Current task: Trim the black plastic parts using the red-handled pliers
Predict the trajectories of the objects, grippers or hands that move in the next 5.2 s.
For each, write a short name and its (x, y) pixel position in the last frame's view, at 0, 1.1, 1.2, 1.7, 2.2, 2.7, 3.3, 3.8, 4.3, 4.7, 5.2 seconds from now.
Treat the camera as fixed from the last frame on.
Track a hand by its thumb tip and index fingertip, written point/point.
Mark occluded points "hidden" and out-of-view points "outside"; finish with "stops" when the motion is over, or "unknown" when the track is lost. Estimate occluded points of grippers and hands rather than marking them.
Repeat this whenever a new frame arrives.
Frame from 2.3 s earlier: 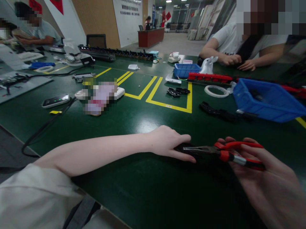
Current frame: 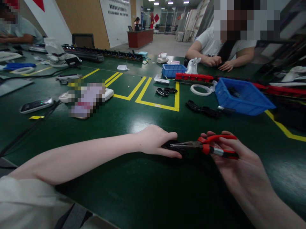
right hand: (218, 139)/(223, 132) (220, 138)/(225, 131) (220, 138)/(225, 131) (219, 136)/(224, 130) (220, 137)/(226, 130) (218, 138)/(224, 131) (218, 138)/(225, 130) (221, 138)/(227, 130) (217, 139)/(223, 131) (218, 138)/(223, 130) (223, 136)/(230, 129)

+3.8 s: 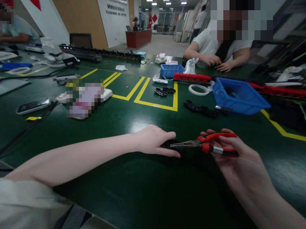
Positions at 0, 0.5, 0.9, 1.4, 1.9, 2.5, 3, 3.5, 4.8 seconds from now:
right hand: (218, 137)/(224, 128) (214, 138)/(221, 130) (216, 137)/(221, 129) (220, 135)/(226, 128) (222, 135)/(231, 127) (223, 135)/(229, 128) (222, 135)/(227, 129) (217, 136)/(226, 129) (216, 136)/(223, 129)

